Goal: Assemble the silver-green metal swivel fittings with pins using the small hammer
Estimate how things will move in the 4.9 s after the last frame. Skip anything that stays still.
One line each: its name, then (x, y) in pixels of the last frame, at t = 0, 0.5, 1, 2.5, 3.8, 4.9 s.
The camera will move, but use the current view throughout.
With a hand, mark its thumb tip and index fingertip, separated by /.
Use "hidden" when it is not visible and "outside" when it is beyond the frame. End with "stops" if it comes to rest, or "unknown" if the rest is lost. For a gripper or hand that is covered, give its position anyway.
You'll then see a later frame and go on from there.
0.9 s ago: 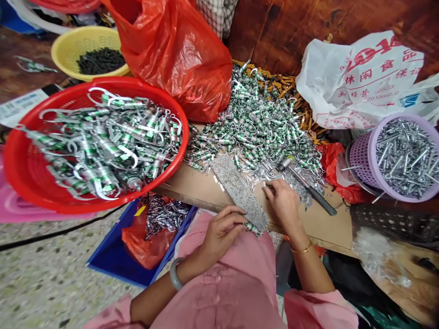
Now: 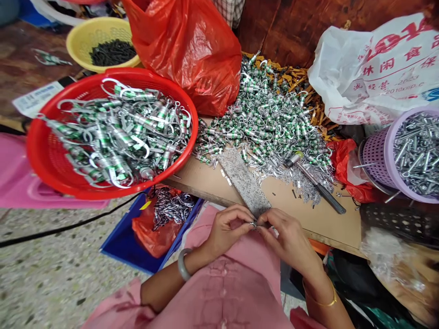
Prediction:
left hand: (254, 223)/(254, 224) (253, 224)/(254, 225) (252, 224)/(253, 227) (257, 227)/(245, 215) stops
right hand: (260, 225)/(260, 228) (260, 225)/(261, 228) (262, 228)/(258, 224) (291, 326)/(278, 301) (280, 203)/(275, 200) (296, 181)/(293, 178)

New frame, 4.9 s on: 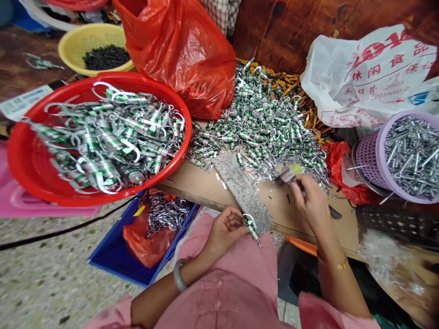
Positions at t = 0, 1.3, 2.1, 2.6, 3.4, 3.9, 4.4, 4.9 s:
silver-green swivel fitting: (252, 228) (250, 231) (252, 237) (254, 248) (251, 229) stops
left hand: (251, 230)/(241, 220) (249, 230)/(251, 234) (247, 234)/(251, 237) (253, 240)/(252, 242) (252, 233)/(242, 219) stops
right hand: (292, 184)/(288, 182) (254, 232)/(254, 234) (258, 239)/(255, 233) (258, 242)/(256, 246) (259, 189)/(259, 192) (267, 188)/(266, 190) (268, 191)/(267, 193) (269, 204)/(267, 204)

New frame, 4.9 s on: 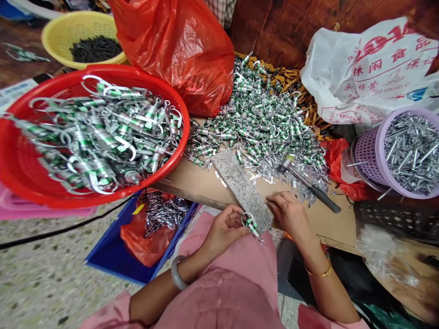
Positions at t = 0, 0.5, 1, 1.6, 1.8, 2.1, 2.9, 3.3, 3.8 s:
right hand: (270, 201)/(267, 201) (262, 215)/(257, 214) (256, 221)/(249, 219) (264, 218)/(259, 216) (265, 216)/(263, 218) (265, 216)/(258, 213) (258, 220)/(256, 220) (278, 202)/(274, 198) (292, 185)/(287, 179)

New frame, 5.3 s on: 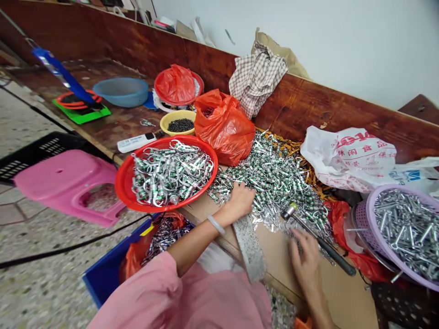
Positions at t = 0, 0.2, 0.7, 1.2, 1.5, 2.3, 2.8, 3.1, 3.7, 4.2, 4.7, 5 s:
silver-green swivel fitting: hidden hidden hidden (253, 199) (253, 200) (253, 255) (245, 257) (255, 259) (259, 259) (252, 252) (256, 254) (252, 265)
left hand: (250, 204)/(255, 200) (251, 202)/(258, 200) (258, 214)/(264, 209) (257, 201)/(260, 199) (258, 203)/(258, 201) (251, 251)/(255, 254) (244, 250)/(245, 250) (251, 253)/(249, 253) (253, 253)/(251, 254) (252, 250)/(253, 254) (253, 256)/(256, 260) (251, 264)/(253, 271)
right hand: (294, 241)/(290, 229) (287, 265)/(283, 252) unknown

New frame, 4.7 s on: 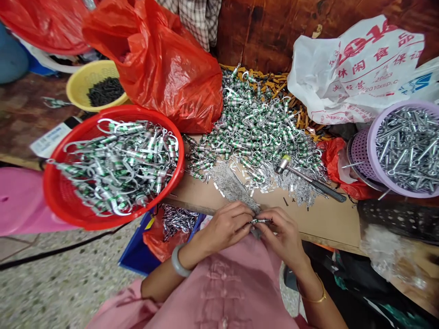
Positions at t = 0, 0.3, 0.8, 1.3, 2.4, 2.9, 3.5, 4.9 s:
silver-green swivel fitting: (254, 221) (252, 231) (257, 249) (255, 242) (257, 226) (254, 224) (254, 223) (256, 228)
left hand: (252, 225)/(256, 226) (251, 232)/(255, 236) (256, 245)/(251, 241) (255, 246)/(246, 232) (257, 229)/(246, 220) (257, 228)/(245, 219) (255, 226)/(244, 217) (252, 226)/(254, 228)
right hand: (259, 223)/(256, 220) (257, 232)/(255, 228) (257, 243)/(258, 250) (257, 238)/(260, 247) (272, 190)/(268, 193) (259, 221)/(255, 222) (291, 166)/(290, 167) (270, 199)/(268, 199)

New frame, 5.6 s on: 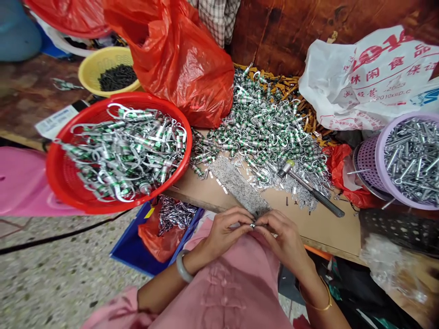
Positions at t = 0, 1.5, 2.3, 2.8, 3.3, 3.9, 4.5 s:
small hammer with black grip: (311, 189) (311, 189) (311, 189) (311, 189) (311, 189) (301, 233) (315, 188)
left hand: (253, 226)/(254, 227) (259, 228)/(249, 222) (257, 226)/(246, 218) (256, 226)/(246, 218) (257, 226)/(246, 218) (258, 225)/(246, 217) (254, 221)/(257, 221)
right hand: (257, 226)/(256, 228) (271, 219)/(271, 226) (276, 208)/(270, 205) (260, 217)/(256, 217) (279, 198)/(278, 196) (287, 227)/(278, 214) (289, 180)/(285, 178)

